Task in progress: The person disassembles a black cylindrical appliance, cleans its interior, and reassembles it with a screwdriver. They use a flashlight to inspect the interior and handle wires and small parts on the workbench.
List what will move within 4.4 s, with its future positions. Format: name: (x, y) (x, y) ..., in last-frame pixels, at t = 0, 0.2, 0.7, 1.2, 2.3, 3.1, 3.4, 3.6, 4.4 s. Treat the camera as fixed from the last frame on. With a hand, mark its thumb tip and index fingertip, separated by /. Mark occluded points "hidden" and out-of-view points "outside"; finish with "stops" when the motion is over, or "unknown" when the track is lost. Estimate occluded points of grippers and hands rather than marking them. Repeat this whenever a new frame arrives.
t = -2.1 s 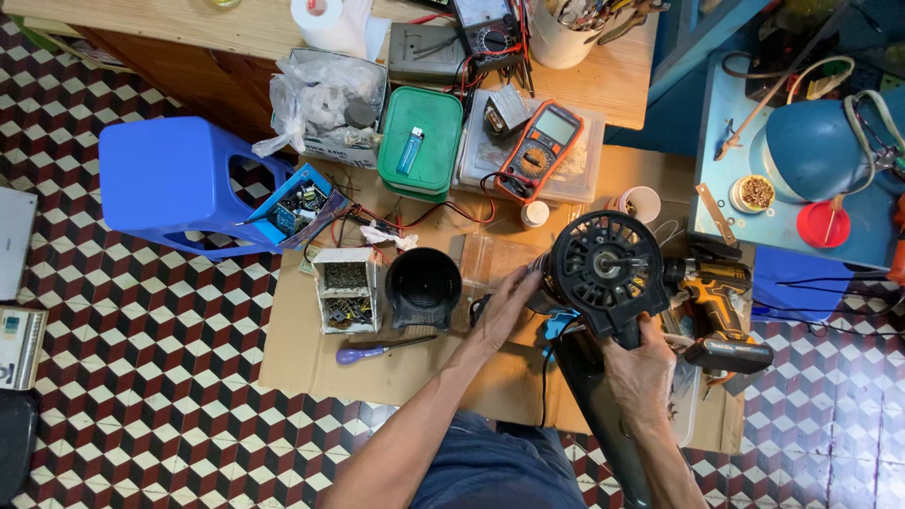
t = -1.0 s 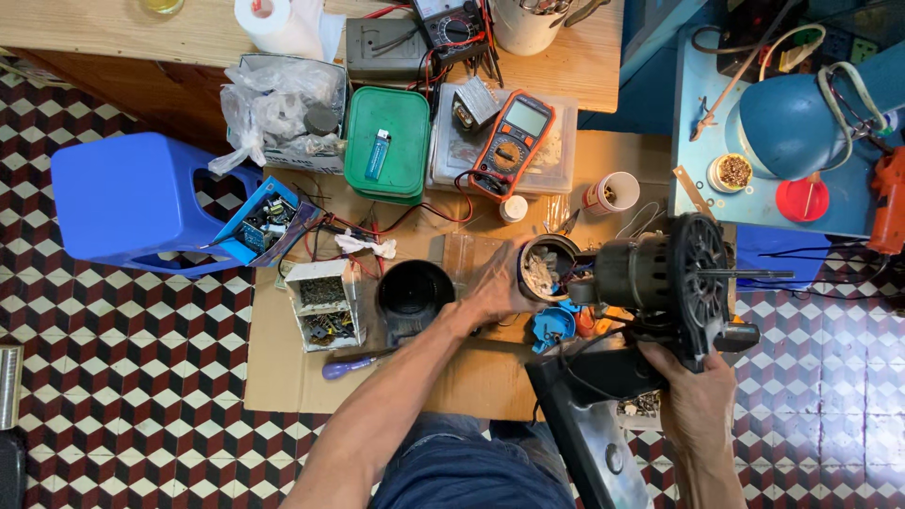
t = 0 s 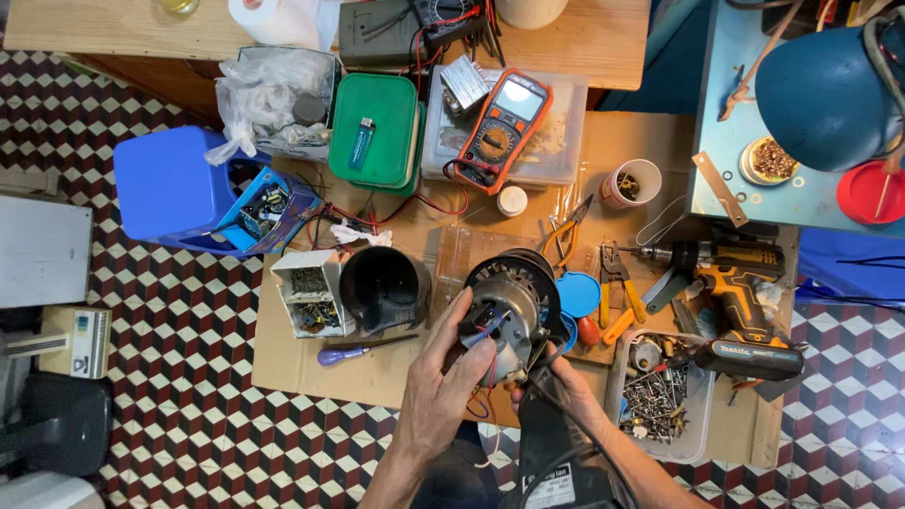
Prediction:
black table fan body with exposed motor: (537, 382) (575, 386) (647, 362) (644, 385) (686, 312) (640, 321) (623, 340) (622, 339) (620, 309)
left hand: (484, 345)/(463, 294) (522, 302)/(492, 268) (548, 273)/(507, 253) (545, 294)/(500, 262) (561, 317)/(524, 291) (532, 399)/(514, 288) (539, 385)/(541, 287) (543, 367)/(547, 305) (458, 365)/(445, 320)
right hand: (557, 345)/(517, 361) (565, 324)/(529, 331) (617, 288)/(595, 306) (683, 487)/(752, 357) (742, 344)/(861, 287) (565, 393)/(579, 355) (548, 387)/(563, 368) (544, 407)/(560, 379) (532, 339)/(549, 302)

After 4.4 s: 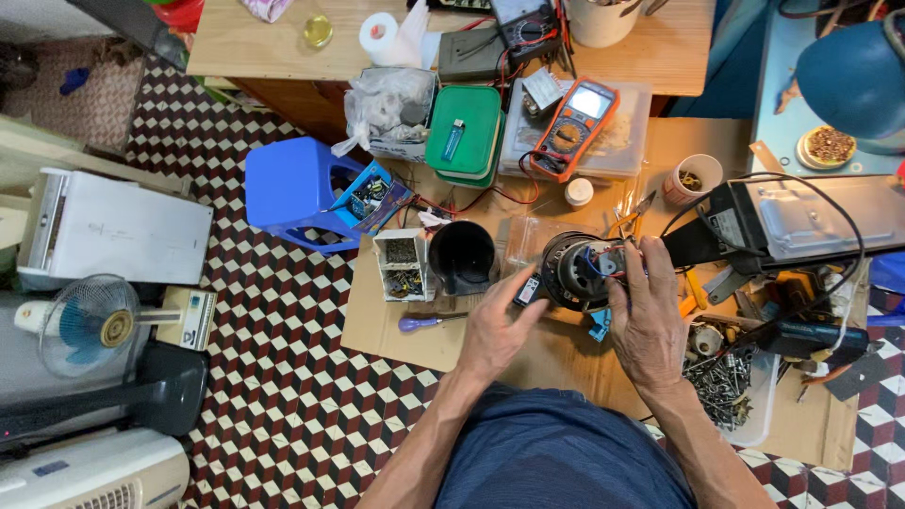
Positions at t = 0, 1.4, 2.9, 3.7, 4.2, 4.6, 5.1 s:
black table fan body with exposed motor: (700, 240) (647, 266) stops
black cylindrical motor cover: (462, 256) (484, 315) (476, 342) (458, 377) (457, 379) (471, 380) (487, 359)
left hand: (539, 310)/(527, 271) (399, 316)/(391, 277) (467, 386)/(457, 346) (458, 354)/(467, 343) (457, 344)/(474, 340) (486, 378)/(486, 374) (495, 392)/(503, 382)
right hand: (610, 285)/(628, 246) (521, 285)/(493, 280) (514, 303)/(497, 305) (504, 322)/(483, 332) (513, 339)/(494, 348) (530, 353)/(510, 350) (545, 347)/(528, 342)

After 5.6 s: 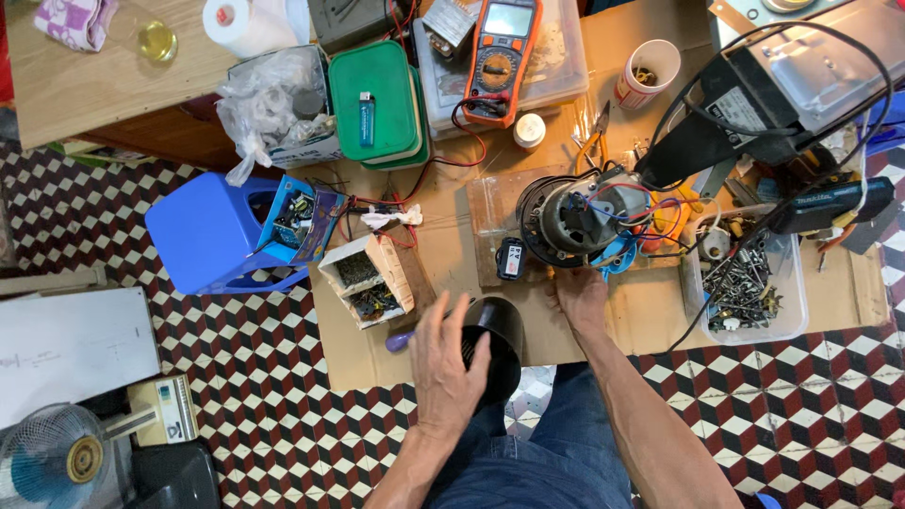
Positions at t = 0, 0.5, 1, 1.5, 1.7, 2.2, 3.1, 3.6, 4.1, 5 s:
black table fan body with exposed motor: (689, 150) (689, 150) (695, 157) (699, 159) (700, 164) (702, 173) (691, 158) stops
black cylindrical motor cover: (488, 346) (496, 343) (506, 358) (506, 358) (506, 358) (506, 358) (497, 351) (505, 338) (513, 317) (510, 310)
thin metal file tool: hidden hidden hidden hidden (579, 288) (588, 340) (514, 387) hidden hidden hidden
left hand: (484, 340)/(461, 300) (481, 319)/(457, 283) (605, 271)/(561, 185) (607, 269)/(580, 188) (603, 271)/(577, 192) (598, 282)/(570, 199) (475, 370)/(456, 326) (464, 341)/(462, 312) (470, 319)/(466, 315) (469, 314)/(465, 317)
right hand: (556, 257)/(549, 282) (545, 286)/(565, 288) (544, 257)/(550, 271) (575, 259)/(567, 268) (571, 267)/(567, 274) (589, 371)/(587, 352) (556, 395)/(546, 375) (501, 336)/(512, 338) (494, 318)/(503, 320) (497, 313)/(507, 316)

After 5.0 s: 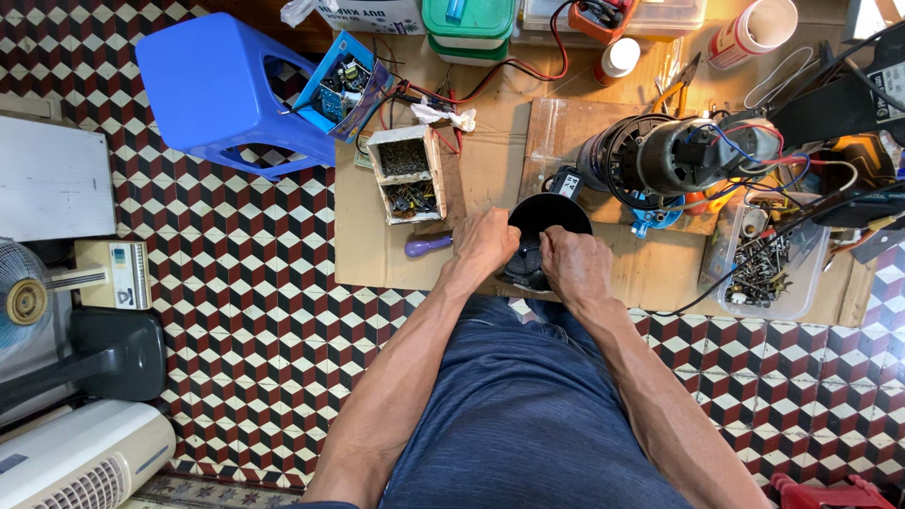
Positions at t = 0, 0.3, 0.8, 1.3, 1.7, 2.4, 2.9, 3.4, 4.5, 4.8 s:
black cylindrical motor cover: (546, 236) (547, 235) (548, 234) (548, 233) (552, 236) (526, 253) (528, 253) (455, 241) (570, 265) (623, 290)
left hand: (511, 229)/(503, 232) (513, 226)/(506, 228) (513, 224)/(506, 228) (514, 224)/(509, 225) (518, 230)/(513, 224) (496, 254)/(492, 222) (496, 262)/(494, 225) (415, 245)/(413, 220) (483, 277)/(505, 231) (545, 337)/(575, 219)
right hand: (542, 234)/(547, 240) (543, 232)/(547, 239) (543, 232)/(548, 239) (539, 235)/(547, 243) (528, 249)/(532, 249) (522, 264)/(526, 264) (515, 260)/(521, 267) (624, 298)/(612, 298) (636, 299)/(669, 168) (626, 373)/(716, 232)

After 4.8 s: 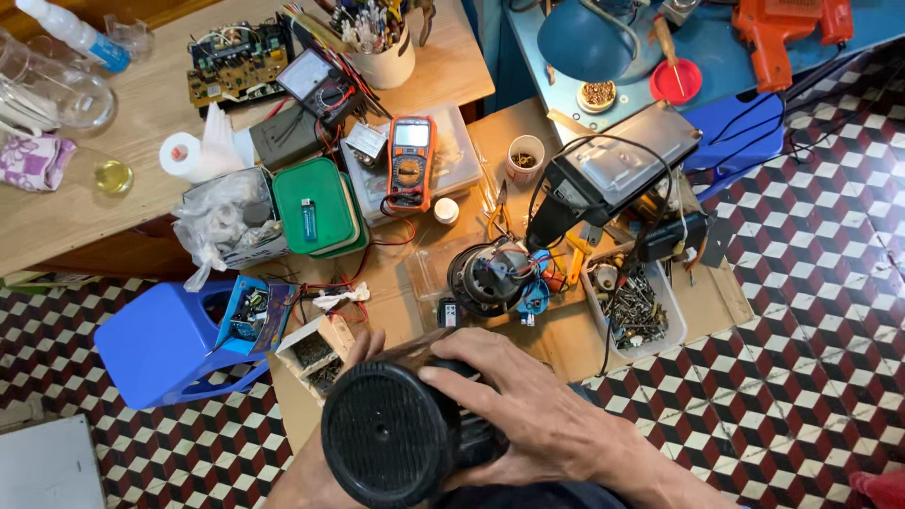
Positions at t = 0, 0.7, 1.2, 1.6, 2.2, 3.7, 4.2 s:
black table fan body with exposed motor: (566, 209) (566, 209) (589, 209) (587, 219) (582, 220) (585, 214) (542, 199)
black cylindrical motor cover: (410, 424) (398, 310) (451, 302) (383, 282) (388, 279) (377, 293) (377, 293)
left hand: (423, 472)/(401, 366) (460, 361)/(412, 318) (502, 350)/(465, 305) (443, 325)/(407, 293) (413, 296)/(351, 269) (547, 266)/(524, 215) (511, 277)/(476, 239)
right hand: (450, 487)/(424, 368) (529, 318)/(537, 267) (553, 280)/(557, 238) (570, 275)/(563, 245) (586, 270)/(576, 245) (569, 230)/(570, 216) (528, 233)/(533, 208)

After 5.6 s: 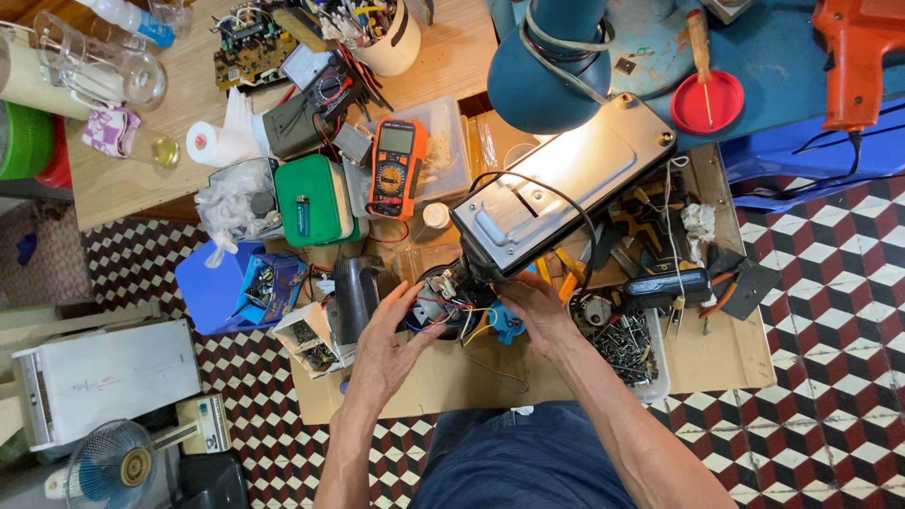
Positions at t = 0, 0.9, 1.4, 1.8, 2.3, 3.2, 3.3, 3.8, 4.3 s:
black table fan body with exposed motor: (509, 247) (518, 227) (504, 243) (516, 252) (527, 248) stops
left hand: (441, 332)/(419, 281) (506, 290)/(454, 214) (482, 301)/(458, 227) (457, 312)/(447, 234) (471, 246)/(469, 249) (471, 258)/(465, 272) (475, 258)/(465, 271) (484, 251)/(478, 267) (477, 239)/(471, 248)
right hand: (503, 279)/(496, 272) (611, 246)/(604, 235) (723, 397)/(702, 363) (639, 385)/(637, 368) (515, 284)/(507, 269) (523, 265)/(517, 269) (521, 268)/(521, 270) (555, 264)/(548, 260) (564, 259)/(550, 257)

